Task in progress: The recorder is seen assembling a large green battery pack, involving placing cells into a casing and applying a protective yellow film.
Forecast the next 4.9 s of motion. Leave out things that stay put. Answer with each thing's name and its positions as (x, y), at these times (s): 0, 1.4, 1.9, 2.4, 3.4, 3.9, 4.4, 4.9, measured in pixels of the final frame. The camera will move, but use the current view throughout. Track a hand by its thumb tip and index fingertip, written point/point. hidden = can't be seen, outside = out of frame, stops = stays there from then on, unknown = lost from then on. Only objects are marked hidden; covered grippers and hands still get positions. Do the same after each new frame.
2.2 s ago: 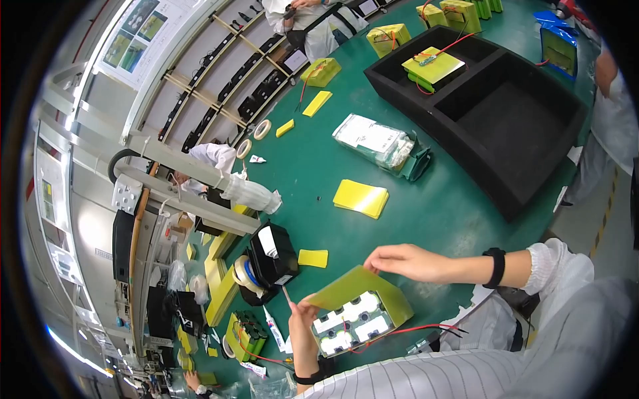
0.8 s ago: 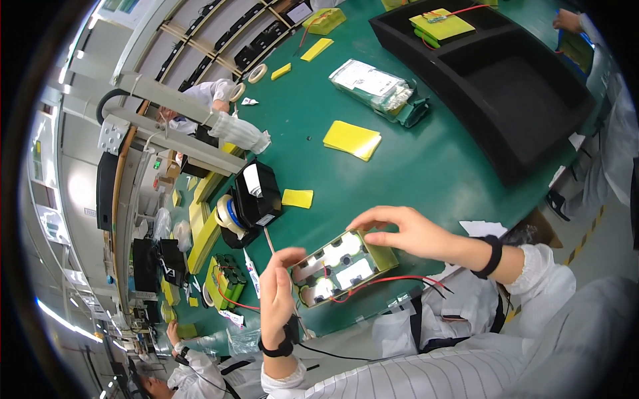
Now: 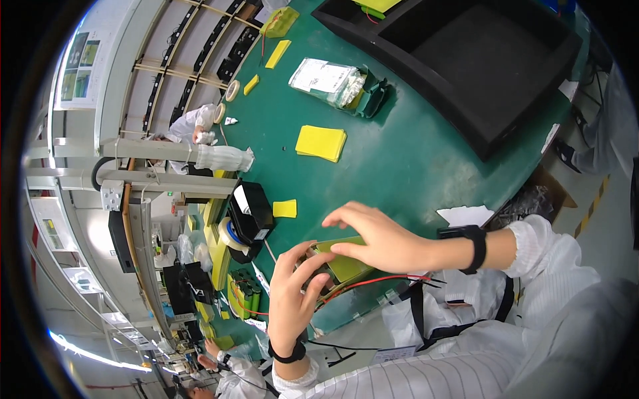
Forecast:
green battery pack with wires: (332, 267) (335, 271) (341, 301) (340, 301) (347, 299) (349, 297) (351, 291) (352, 289)
large yellow-green insulation sheet: (324, 243) hidden (328, 273) (328, 274) (332, 276) (330, 274) (339, 272) (338, 272)
left hand: (326, 276)/(327, 255) (342, 292)/(328, 263) (339, 326)/(349, 305) (338, 335)/(348, 316) (347, 308)/(343, 298) (353, 306)/(351, 288) (353, 300)/(352, 290) (352, 299)/(350, 290)
right hand: (335, 249)/(332, 239) (375, 270)/(347, 239) (386, 306)/(368, 270) (363, 300)/(351, 284) (372, 288)/(365, 283) (371, 288)/(366, 284) (402, 272)/(399, 263) (418, 313)/(407, 303)

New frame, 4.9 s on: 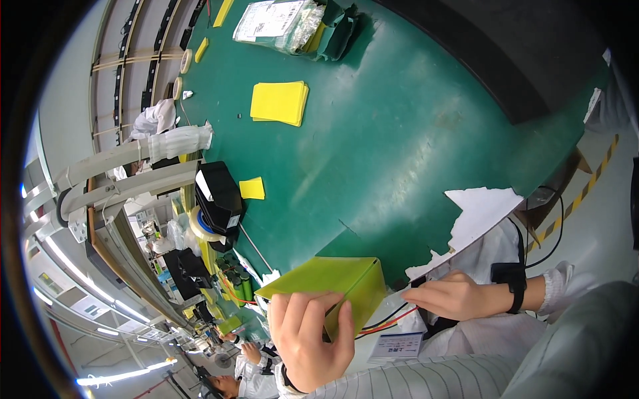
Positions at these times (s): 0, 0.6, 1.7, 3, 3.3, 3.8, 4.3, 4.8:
green battery pack with wires: (339, 299) (335, 303) (317, 295) (319, 292) (317, 290) (308, 298) (310, 289) (312, 296)
large yellow-green insulation sheet: (319, 278) (320, 280) (305, 274) (309, 272) (300, 271) (286, 271) (285, 274) (284, 278)
clear tape strip: hidden hidden (386, 291) (436, 275) (379, 280) (353, 280) (333, 278) (327, 289)
left hand: (340, 309)/(336, 303) (341, 301)/(336, 299) (318, 292)/(312, 288) (318, 292)/(310, 288) (319, 294)/(313, 288) (318, 300)/(313, 292) stops
right hand: (423, 303)/(410, 294) (417, 308)/(395, 302) (398, 329)/(394, 319) (444, 273)/(447, 277) (403, 287)/(404, 281) (346, 275)/(341, 272) (335, 275)/(340, 268) (326, 283)/(338, 269)

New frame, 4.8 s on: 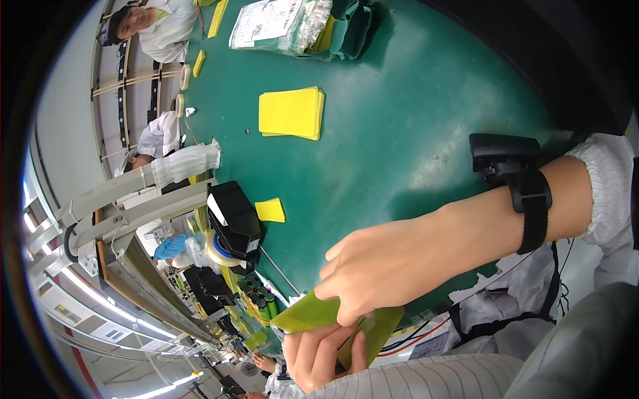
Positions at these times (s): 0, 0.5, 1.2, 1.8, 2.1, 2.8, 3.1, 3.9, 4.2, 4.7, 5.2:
right hand: (363, 317)/(375, 301) (363, 307)/(368, 301) (368, 310)/(374, 301) (360, 307)/(370, 300) (360, 306)/(365, 298) (359, 291)/(363, 283) (366, 298)/(372, 287) (355, 304)/(364, 298) (358, 306)/(365, 299) (355, 307)/(362, 299) (356, 297)/(352, 283)

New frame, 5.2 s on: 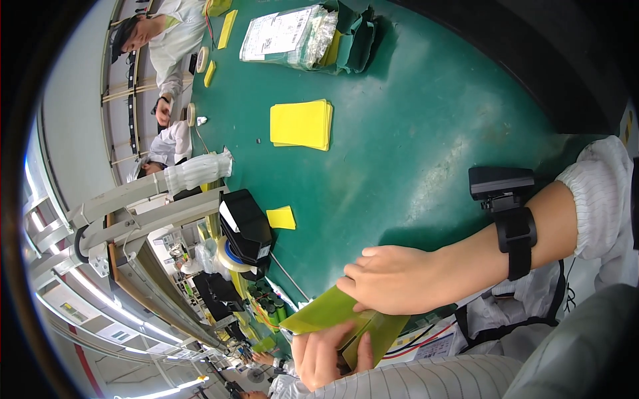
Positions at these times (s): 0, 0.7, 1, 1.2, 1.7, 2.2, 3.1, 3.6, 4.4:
green battery pack with wires: (354, 327) (350, 331) (347, 335) (341, 336) (333, 340) (325, 342) (319, 301) (316, 299) (313, 298)
large yellow-green insulation sheet: (327, 310) (329, 311) (329, 312) (327, 315) (328, 315) (316, 315) (300, 296) (316, 312) (315, 318)
left hand: (364, 339)/(356, 330) (357, 342)/(329, 332) (325, 365)/(294, 344) (293, 381)/(278, 364) (286, 343)/(287, 323) (280, 332)/(291, 291) (343, 320)/(328, 321) (382, 311)/(346, 325) (383, 303)/(372, 305)
right hand: (364, 301)/(360, 287) (386, 307)/(390, 299) (387, 302)/(390, 295) (386, 311)/(388, 305) (363, 284)/(349, 287) (394, 361)/(365, 338) (321, 229)/(294, 224) (288, 233)/(262, 235) (433, 309)/(423, 309)

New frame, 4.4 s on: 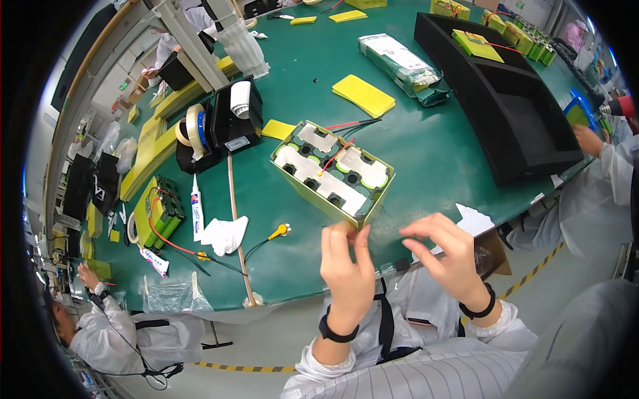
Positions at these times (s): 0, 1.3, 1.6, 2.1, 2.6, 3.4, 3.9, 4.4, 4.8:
green battery pack with wires: (332, 175) (326, 154) stops
clear tape strip: (401, 265) (420, 262) (427, 264) (454, 236) (379, 220) (383, 238) (372, 234) (374, 232) (380, 229)
left hand: (360, 230)/(351, 228) (303, 304)/(306, 301) (303, 306)/(305, 303) (302, 295)/(296, 288) (327, 234)/(331, 225) (330, 216)/(365, 213) (347, 216)/(358, 222) (354, 223)/(360, 224) (354, 224)/(360, 222)
right hand: (410, 242)/(410, 234) (425, 268)/(423, 262) (436, 273)/(431, 274) (474, 240)/(473, 237) (391, 233)/(415, 206) (392, 235)/(397, 230) (375, 233)/(378, 224) stops

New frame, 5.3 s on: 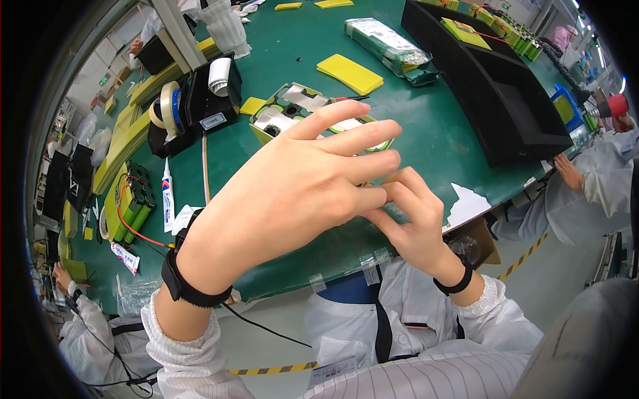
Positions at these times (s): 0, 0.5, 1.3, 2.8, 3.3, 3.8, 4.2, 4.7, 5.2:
clear tape strip: (381, 204) (383, 205) (382, 209) (388, 205) (372, 231) (389, 196) (388, 194) (376, 193) (354, 200)
left hand: (348, 201)/(359, 195) (347, 200)/(359, 195) (347, 202)/(360, 195) (346, 201)/(357, 198) (348, 201)/(354, 199) (347, 200)/(359, 195) (345, 198)/(357, 195) (337, 200)/(353, 199) (297, 243)/(343, 229)
right hand: (360, 211)/(373, 200) (360, 211)/(374, 198) (360, 209)/(375, 202) (373, 209)/(383, 203) (359, 229)/(368, 228) (370, 200)/(380, 193) (370, 197)/(379, 190) (364, 197)/(392, 185) (357, 196)/(386, 191)

